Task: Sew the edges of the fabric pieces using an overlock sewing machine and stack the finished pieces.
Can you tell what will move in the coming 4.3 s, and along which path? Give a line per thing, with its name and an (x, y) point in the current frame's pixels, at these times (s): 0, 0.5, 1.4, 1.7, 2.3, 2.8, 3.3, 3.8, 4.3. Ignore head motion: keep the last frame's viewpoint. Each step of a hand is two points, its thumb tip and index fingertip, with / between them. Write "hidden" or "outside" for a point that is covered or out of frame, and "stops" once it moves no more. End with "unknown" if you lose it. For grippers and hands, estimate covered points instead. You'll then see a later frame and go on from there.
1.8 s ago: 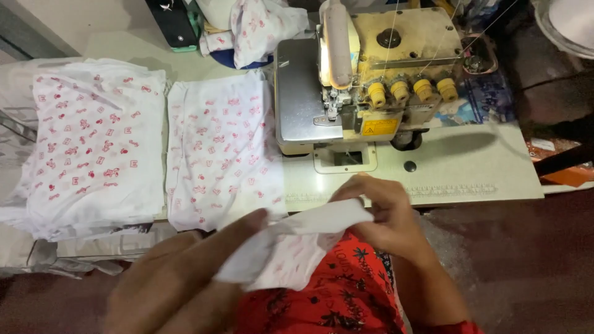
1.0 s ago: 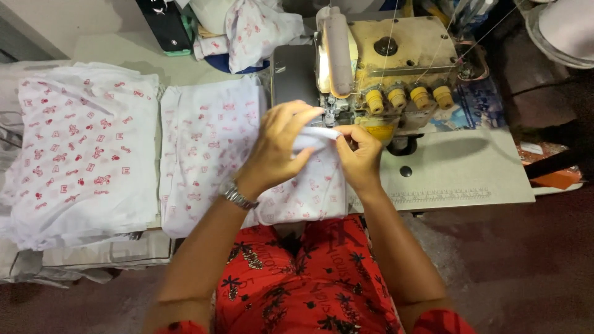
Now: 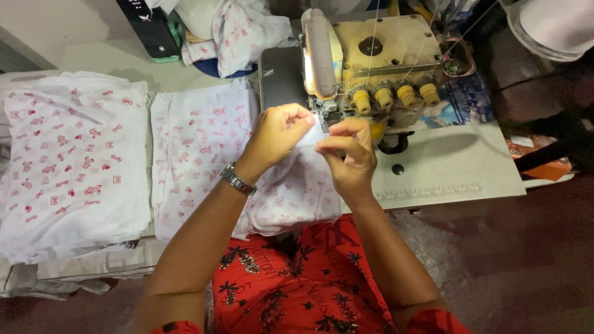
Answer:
white fabric piece with pink print: (295, 184) (291, 186) (290, 188) (291, 191) (294, 179) (295, 180) (301, 180) (290, 199) (271, 195)
left hand: (309, 121)/(314, 121) (311, 135)/(322, 129) (308, 123)/(308, 124) (308, 125)/(307, 125) (299, 115)/(301, 112) (304, 111)/(303, 110) (312, 110)/(308, 111) (238, 149)/(232, 148) (264, 118)/(265, 117)
right hand: (314, 145)/(319, 144) (317, 133)/(325, 131) (310, 170)/(320, 165) (305, 174)/(314, 167) (323, 173)/(328, 172) (324, 175)/(327, 173) (332, 174)/(338, 172) (344, 202)/(344, 203) (320, 235)/(319, 225)

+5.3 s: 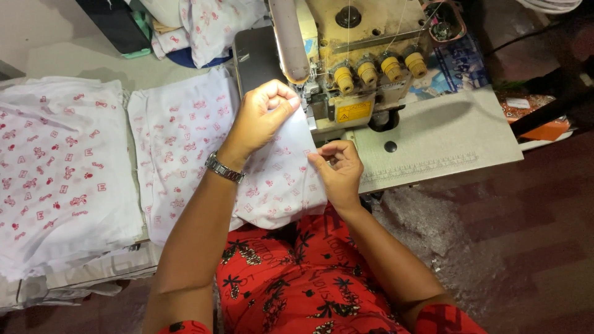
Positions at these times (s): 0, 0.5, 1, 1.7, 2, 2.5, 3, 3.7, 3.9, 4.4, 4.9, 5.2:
white fabric piece with pink print: (280, 172) (281, 172) (285, 177) (278, 161) (280, 160) (281, 158) (279, 159) (272, 171) (261, 174) (271, 168) (273, 173) (267, 173)
left hand: (296, 104)/(297, 102) (298, 101)/(301, 102) (300, 114)/(296, 113) (318, 139)/(311, 119) (321, 133)/(317, 114) (320, 130)/(315, 107) (320, 132)/(315, 108) (229, 188)/(228, 171) (211, 162)/(192, 140) (307, 249)/(303, 233) (280, 239)/(290, 234) (250, 193)/(249, 190)
right hand: (309, 154)/(326, 147) (308, 154)/(324, 148) (309, 171)/(317, 166) (318, 171)/(325, 168) (323, 164)/(330, 162) (324, 160)/(331, 158) (322, 160)/(326, 153) (310, 225)/(306, 221) (313, 228)/(307, 226) (305, 232)/(296, 228) (308, 249)/(303, 229) (292, 218)/(297, 213)

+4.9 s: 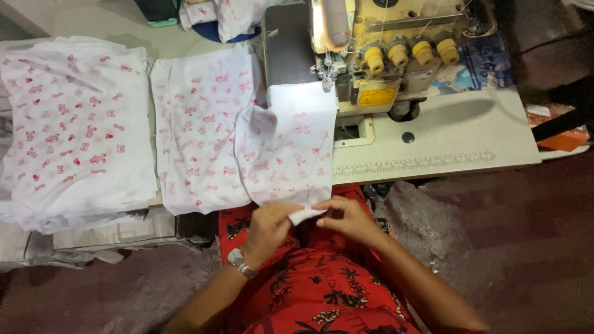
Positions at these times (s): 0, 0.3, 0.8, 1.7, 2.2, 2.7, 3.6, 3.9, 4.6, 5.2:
white fabric piece with pink print: (290, 150) (287, 147) (287, 147) (289, 146) (288, 142) (293, 153) (293, 158) (294, 155) (305, 142) (302, 141)
left hand: (291, 215)/(302, 211) (269, 163)/(268, 161) (268, 154)/(266, 152) (266, 153)/(265, 151) (277, 177)/(278, 179) (335, 242)/(327, 243) (321, 253)/(320, 252) (278, 223)/(281, 221) (305, 137)/(306, 134) (302, 111)/(299, 111)
right hand: (317, 228)/(314, 209) (306, 193)/(312, 190) (312, 178)/(312, 182) (311, 181)/(312, 184) (315, 182)/(320, 172) (327, 157)/(339, 133) (336, 185)/(331, 184) (334, 188)/(330, 184) (327, 191)/(331, 189) (329, 192)/(332, 188)

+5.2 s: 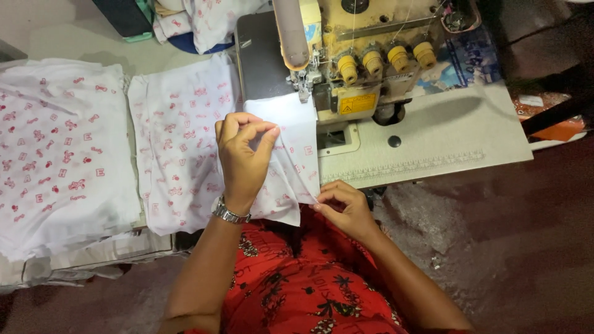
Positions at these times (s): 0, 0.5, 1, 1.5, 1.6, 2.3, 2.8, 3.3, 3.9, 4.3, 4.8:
white fabric piece with pink print: (281, 158) (283, 154) (284, 151) (284, 149) (283, 146) (279, 123) (277, 103) (272, 95) (267, 86) stops
left hand: (277, 129)/(274, 129) (275, 124)/(272, 125) (278, 121)/(277, 122) (276, 116)/(274, 115) (276, 113)/(274, 112) (270, 85)/(263, 86) (264, 84)/(262, 67) (256, 69)/(262, 48) (249, 56)/(250, 36) (247, 52)/(244, 32) (236, 47)/(234, 39)
right hand: (315, 207)/(317, 202) (318, 204)/(319, 201) (318, 206)/(318, 202) (317, 202)/(319, 198) (316, 199)/(318, 195) (311, 167)/(312, 164) (310, 141)/(313, 137) (309, 121)/(310, 117) (310, 117)/(309, 101) (303, 143)/(305, 126) (296, 146)/(299, 126)

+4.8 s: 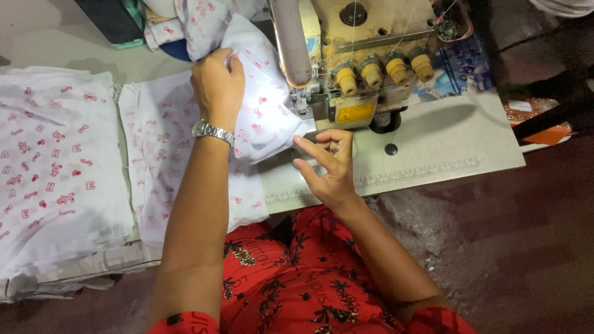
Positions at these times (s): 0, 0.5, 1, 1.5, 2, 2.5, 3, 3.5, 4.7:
white fabric piece with pink print: (260, 95) (244, 111) (266, 177) (300, 164) (287, 179) (279, 225) outside (154, 173) (176, 155)
left hand: (232, 57)/(230, 49) (215, 90)/(201, 71) (253, 172)/(261, 159) (280, 189)/(274, 177) (285, 195)/(286, 193) (246, 228)/(256, 232) outside (35, 107)/(3, 98) (56, 248)/(50, 238)
right hand: (296, 159)/(299, 139) (288, 163)/(289, 136) (282, 164)/(279, 136) (328, 125)/(324, 118) (305, 189)/(306, 143) (295, 211)/(298, 208) (299, 289)/(304, 274) (145, 96)/(129, 61) (108, 213)/(90, 209)

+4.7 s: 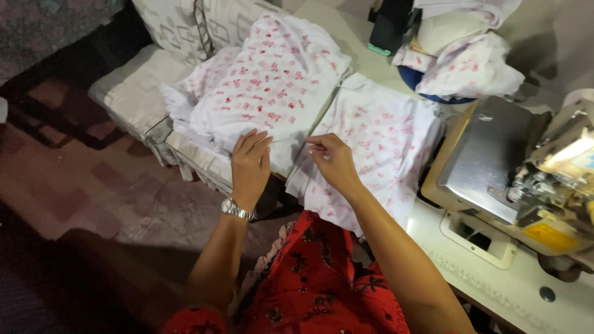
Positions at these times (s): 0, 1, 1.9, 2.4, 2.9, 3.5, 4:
white fabric piece with red print: (269, 85) (271, 79) (260, 70) (173, 58) (224, 59) (272, 83) (271, 83)
left hand: (269, 146)/(273, 138) (278, 120)/(273, 117) (208, 45)/(219, 46) (114, 8)/(120, 6) outside (217, 109)/(211, 79) (259, 144)/(265, 125)
right hand: (311, 151)/(306, 140) (284, 120)/(277, 112) (280, 144)/(271, 124) (280, 139)/(272, 120) (279, 142)/(273, 120) (281, 142)/(280, 130) (280, 139)/(276, 126)

